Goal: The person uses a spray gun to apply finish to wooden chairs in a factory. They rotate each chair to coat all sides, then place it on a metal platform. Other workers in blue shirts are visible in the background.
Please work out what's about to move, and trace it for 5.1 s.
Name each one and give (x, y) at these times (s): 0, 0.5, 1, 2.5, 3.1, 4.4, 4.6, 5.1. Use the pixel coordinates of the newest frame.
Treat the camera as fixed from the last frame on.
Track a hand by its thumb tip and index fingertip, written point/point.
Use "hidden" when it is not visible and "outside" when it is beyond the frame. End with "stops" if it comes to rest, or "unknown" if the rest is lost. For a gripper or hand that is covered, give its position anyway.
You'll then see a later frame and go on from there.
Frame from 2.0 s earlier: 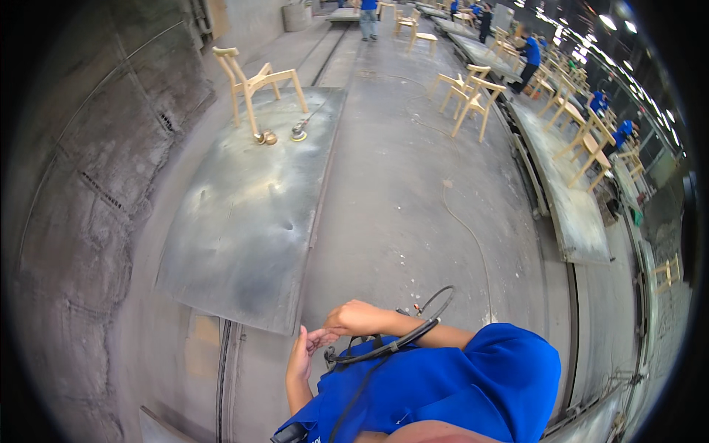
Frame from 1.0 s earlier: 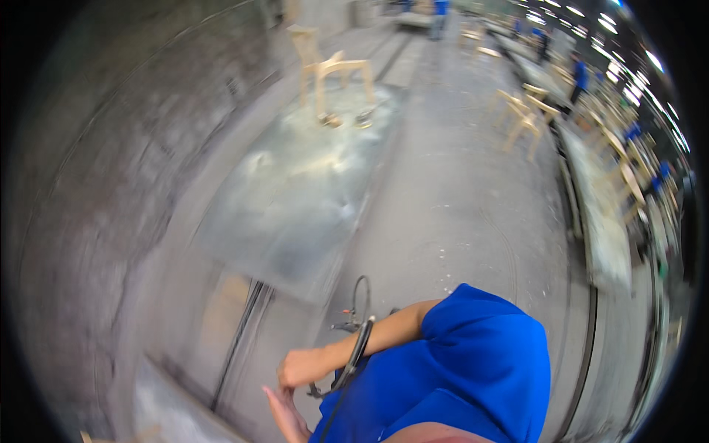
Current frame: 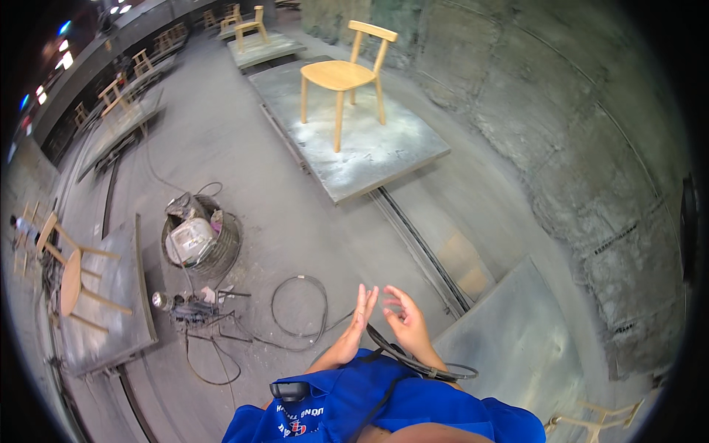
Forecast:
left hand: (361, 314)/(370, 288) (319, 317)/(335, 292) (356, 322)/(364, 305) (355, 303)/(367, 278) (352, 275)/(378, 268) (354, 256)/(376, 246) (356, 250)/(381, 243) (355, 245)/(379, 236)
right hand: (388, 308)/(387, 294) (350, 331)/(341, 310) (365, 327)/(361, 318) (374, 303)/(369, 300) (376, 296)/(370, 294) (377, 291)/(373, 286) (382, 286)/(380, 279) (386, 276)/(385, 274)

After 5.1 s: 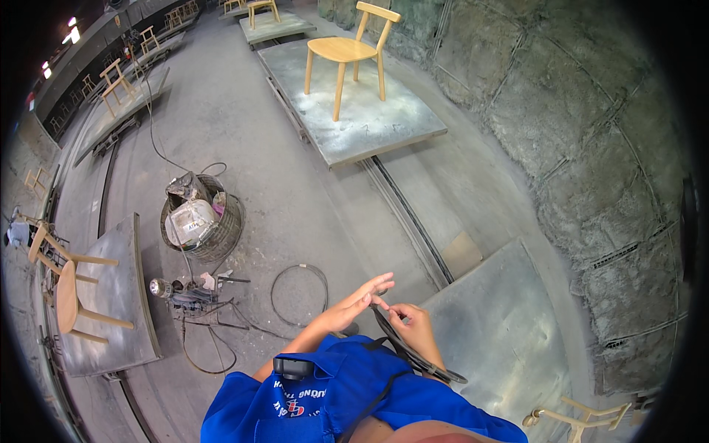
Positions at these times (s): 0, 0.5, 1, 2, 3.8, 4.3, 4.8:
spray gun with black hose: hidden hidden hidden hidden hidden (457, 353) (450, 375)
left hand: (366, 294)/(389, 276) (371, 293)/(387, 270) (373, 288)/(386, 263) (388, 290)/(404, 264) (400, 304)/(423, 287) (407, 291)/(426, 282) (449, 295)/(452, 306)
right hand: (392, 313)/(391, 308) (395, 306)/(396, 301) (392, 307)/(391, 304) (394, 303)/(392, 298) (409, 311)/(410, 308) (417, 311)/(418, 313) (437, 318)/(433, 323)

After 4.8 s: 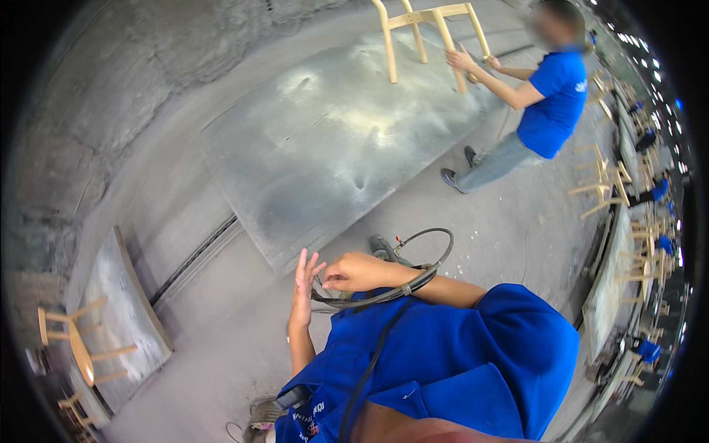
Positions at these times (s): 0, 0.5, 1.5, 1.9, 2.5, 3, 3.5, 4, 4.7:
spray gun with black hose: (397, 253) (411, 245) (426, 238) (427, 260) (416, 265) (402, 259) (405, 260) (401, 259) (430, 241)
left hand: (296, 283)/(306, 254) (359, 268)/(357, 274) (449, 227)/(450, 228) (386, 215)/(385, 213) (285, 276)/(284, 281) (294, 254)/(294, 261) (295, 226)/(297, 233) (308, 235)/(306, 242) (350, 234)/(348, 217)
right hand: (327, 290)/(332, 284) (372, 225)/(375, 223) (418, 239)/(424, 242) (420, 265)/(420, 271) (410, 270)/(420, 268) (396, 266)/(398, 268) (394, 271)/(395, 274) (393, 268)/(393, 270) (423, 245)/(423, 250)

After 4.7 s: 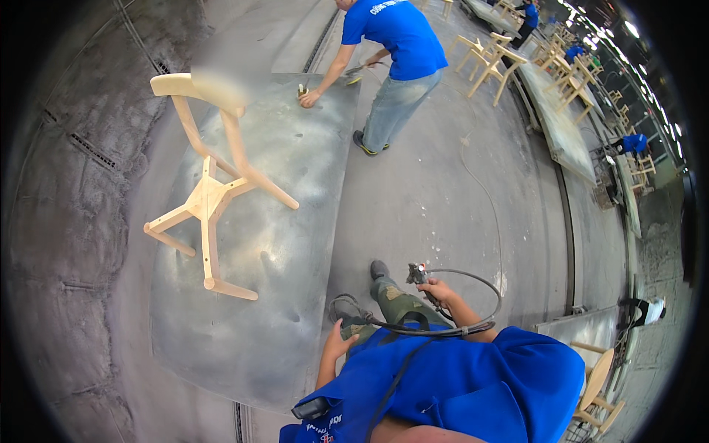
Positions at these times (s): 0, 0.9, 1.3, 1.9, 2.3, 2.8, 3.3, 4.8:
seatless wooden chair frame: (208, 197) (214, 184) (206, 189) (208, 163) (261, 110) (264, 133) (211, 183) (163, 191)
spray gun with black hose: (420, 277) (401, 166) (372, 115) (332, 72) (317, 57) (291, 66) (342, 91) (235, 115)
left hand: (356, 335)/(340, 319) (237, 131)/(212, 146) (207, 98)/(200, 122) (241, 78)/(215, 86) (305, 26)/(253, 35) (208, 15)/(159, 17) (265, 141)/(243, 161) (222, 166)/(222, 180)
right hand: (417, 287)/(420, 288) (401, 175)/(393, 178) (375, 121)/(369, 126) (329, 62)/(330, 80) (314, 47)/(316, 65) (288, 56)/(289, 70) (331, 84)/(338, 98) (243, 122)/(233, 114)

